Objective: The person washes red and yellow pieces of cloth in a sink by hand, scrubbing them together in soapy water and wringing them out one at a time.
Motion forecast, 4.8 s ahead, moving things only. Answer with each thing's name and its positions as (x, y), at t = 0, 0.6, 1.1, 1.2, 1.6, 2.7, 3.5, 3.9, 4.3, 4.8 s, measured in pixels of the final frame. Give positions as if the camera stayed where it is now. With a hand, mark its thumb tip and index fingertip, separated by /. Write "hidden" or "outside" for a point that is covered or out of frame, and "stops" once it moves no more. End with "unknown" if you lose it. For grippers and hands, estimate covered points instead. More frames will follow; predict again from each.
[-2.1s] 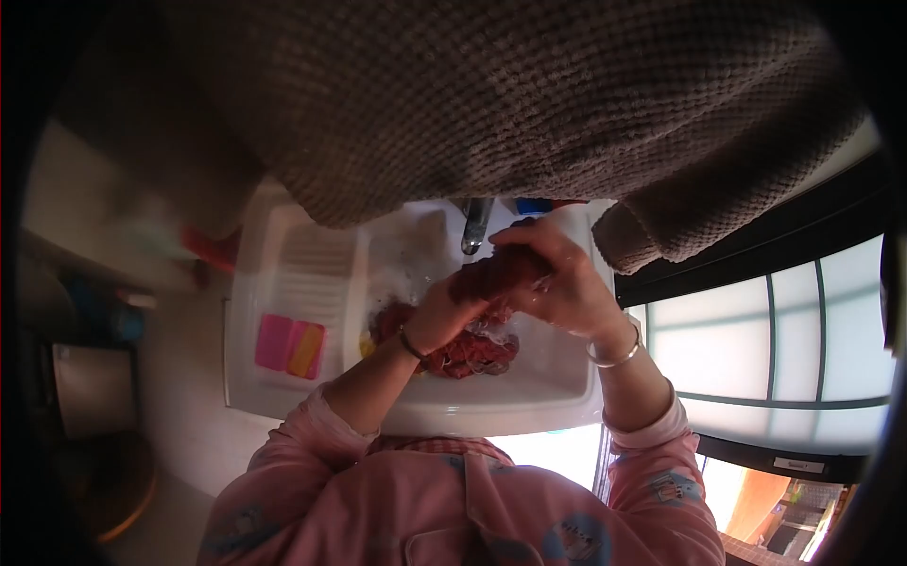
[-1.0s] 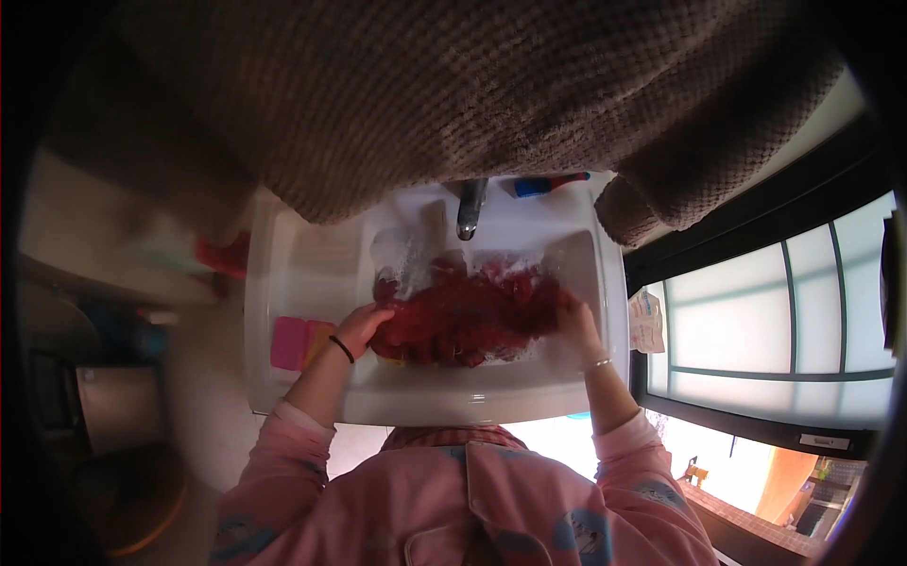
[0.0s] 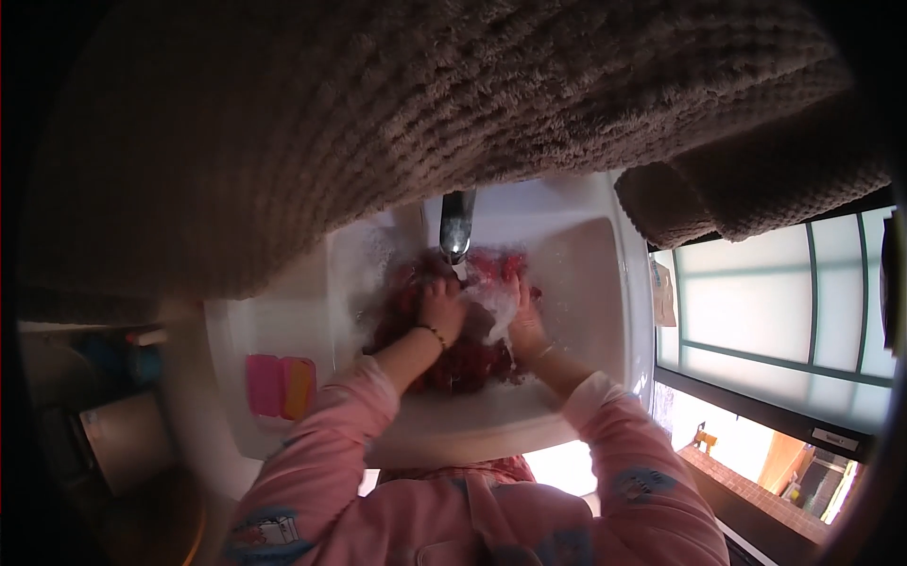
red cloth: (479, 286) (489, 309) (524, 313) (511, 300) (508, 304) (499, 271) (489, 286) (515, 321) (490, 299) (488, 320)
left hand: (457, 307)/(456, 303) (428, 331)/(420, 333) (523, 357)/(542, 329) (464, 313)/(471, 297) (398, 261)/(395, 261) (452, 307)/(442, 272) (472, 335)/(492, 313) (483, 357)/(485, 328) (485, 360)/(484, 321) (318, 294)/(331, 287)
right hand: (510, 305)/(508, 279) (542, 315)/(533, 296) (540, 326)/(536, 283) (551, 311)/(549, 286) (540, 362)/(534, 346) (534, 324)/(524, 285) (530, 276)/(531, 272) (567, 292)/(548, 228) (476, 369)/(466, 345) (643, 283)/(639, 281)

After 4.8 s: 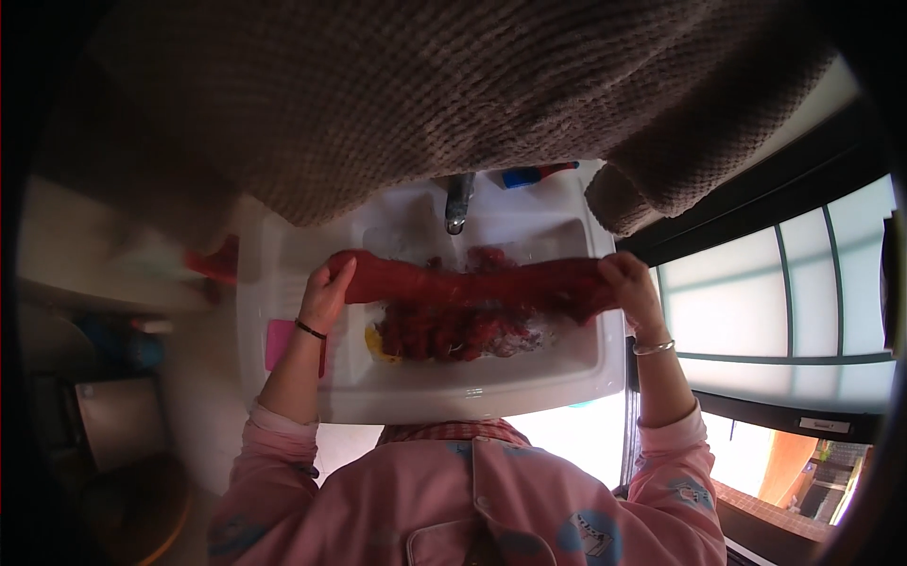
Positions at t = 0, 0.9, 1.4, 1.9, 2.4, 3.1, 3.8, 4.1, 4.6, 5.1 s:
red cloth: (479, 286) (467, 289) (472, 289) (507, 286) (447, 314) (483, 298) (462, 257) (476, 279) (477, 289) (486, 272)
left hand: (351, 259)/(360, 258) (427, 325)/(425, 304) (408, 332)/(406, 314) (415, 308)/(413, 294) (381, 370)/(389, 362) (467, 318)/(468, 287) (383, 248)/(401, 232) (443, 283)/(429, 263) (428, 303)/(421, 296) (461, 258)/(469, 242)
right hand: (603, 263)/(601, 264) (501, 310)/(499, 300) (548, 292)/(547, 285) (657, 232)/(659, 229) (508, 369)/(516, 330) (534, 288)/(518, 276) (563, 242)/(556, 223) (510, 269)/(509, 257) (511, 314)/(499, 289) (538, 242)/(537, 218)

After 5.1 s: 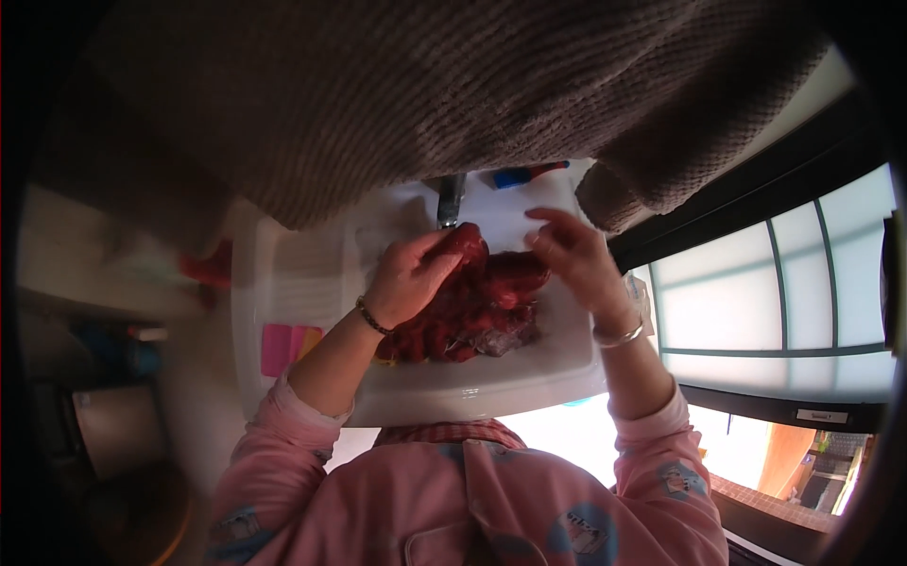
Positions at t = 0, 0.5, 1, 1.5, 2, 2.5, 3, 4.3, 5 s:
red cloth: (482, 272) (477, 291) (484, 247) (475, 283) (464, 295) (452, 284) (475, 290) (487, 289) (496, 255)
left hand: (457, 258)/(465, 243) (457, 334)/(459, 316) (447, 285)/(439, 261) (442, 306)/(444, 291) (443, 334)/(449, 310) (442, 276)/(465, 277) (453, 293)/(462, 275) (449, 295)/(444, 273) (432, 298)/(428, 278)
right hand: (534, 242)/(532, 217) (471, 334)/(468, 301) (529, 238)/(519, 210) (494, 299)/(493, 270) (483, 290)/(480, 282) (442, 277)/(455, 271) (496, 301)/(495, 269) (516, 261)/(520, 263) (521, 231)/(516, 232)

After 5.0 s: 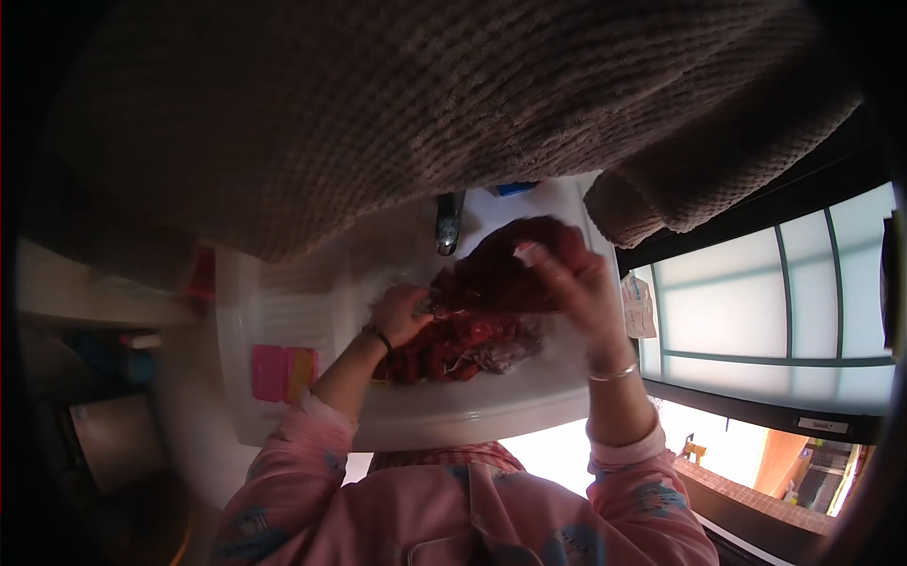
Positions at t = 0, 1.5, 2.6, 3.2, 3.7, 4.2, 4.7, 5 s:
red cloth: (503, 272) (496, 313) (462, 296) (500, 281) (456, 298) (459, 314) (465, 320) (469, 296)
left hand: (432, 313)/(428, 291) (357, 323)/(344, 330) (443, 317)/(437, 312) (332, 254)/(372, 243) (394, 262)/(386, 261) (416, 321)/(417, 313) (411, 300)/(407, 301) (456, 284)/(469, 257)
right hand: (536, 255)/(529, 253) (615, 306)/(596, 284) (502, 329)/(495, 304) (658, 241)/(656, 217) (549, 320)/(548, 304) (505, 320)/(502, 298) (540, 319)/(538, 316) (524, 311)/(522, 277)

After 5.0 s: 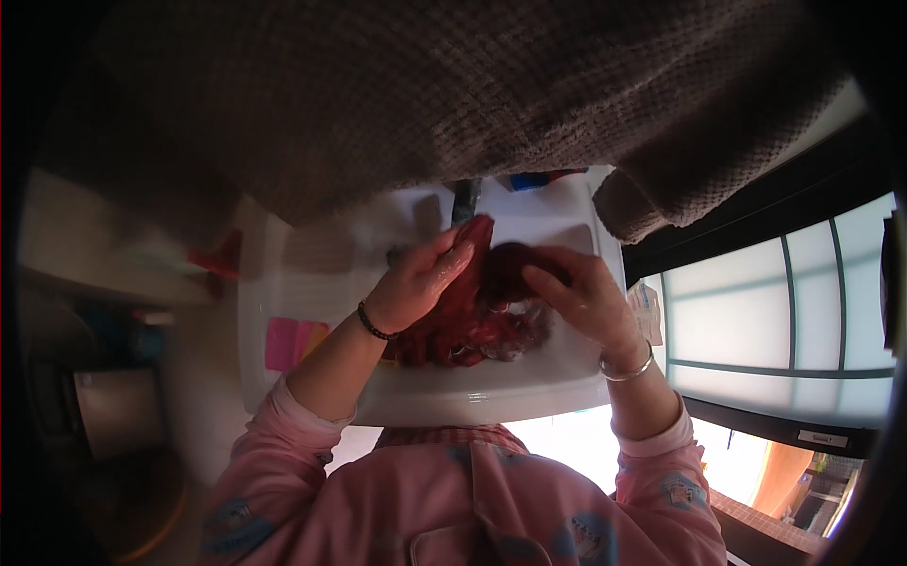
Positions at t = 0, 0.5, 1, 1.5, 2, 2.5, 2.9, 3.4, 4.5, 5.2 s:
red cloth: (479, 269) (490, 286) (479, 296) (498, 262) (480, 295) (479, 305) (501, 350) (527, 290) (527, 311) (523, 315)
left hand: (468, 256)/(482, 236) (454, 290)/(449, 264) (443, 316)/(432, 292) (423, 315)/(415, 286) (431, 341)/(432, 320) (467, 303)/(507, 315) (483, 293)/(506, 301) (497, 279)/(541, 283) (518, 291)/(552, 319) (517, 314)/(540, 328)
right hand: (528, 285)/(528, 257) (531, 270)/(532, 251) (522, 292)/(526, 277) (533, 271)/(529, 244) (510, 302)/(502, 285) (509, 332)/(502, 306) (546, 394)/(544, 372) (554, 295)/(530, 280) (570, 245)/(539, 244) (528, 280)/(526, 261)

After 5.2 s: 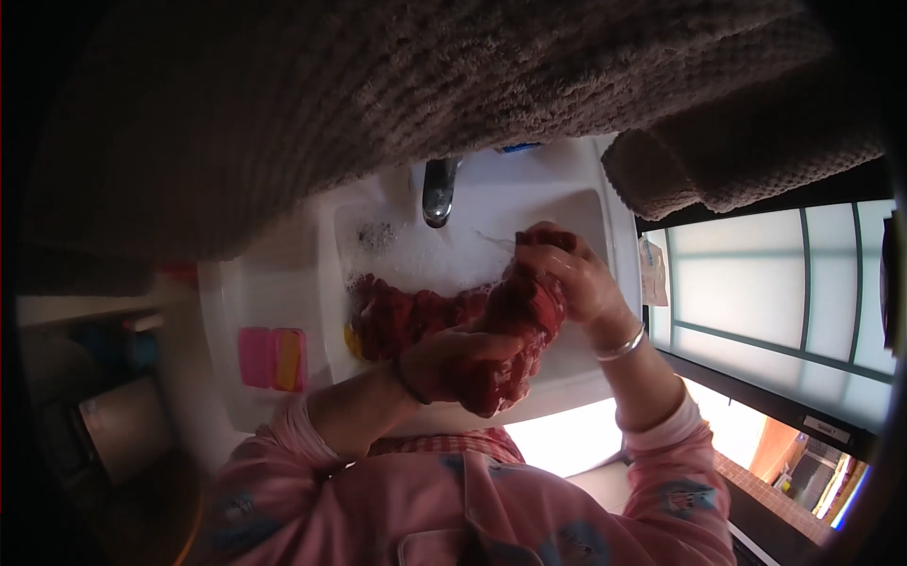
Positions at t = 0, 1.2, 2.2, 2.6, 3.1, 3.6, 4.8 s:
red cloth: (519, 320) (483, 323) (235, 286) (251, 293) (239, 301) stops
red cloth: (422, 316) (422, 316) (422, 316) (422, 316) (431, 319) (469, 279) (463, 310)
left hand: (511, 334)/(541, 338) (507, 364)/(493, 323) (228, 321)/(215, 279) (246, 318)/(240, 285) (372, 287)/(370, 281) (433, 280)/(421, 249) (361, 327)/(367, 320)
right hand: (523, 280)/(520, 256) (491, 287)/(498, 259) (505, 357)/(500, 353) (512, 313)/(519, 296) (505, 288)/(497, 295) (529, 314)/(538, 297) (545, 319)/(540, 309)

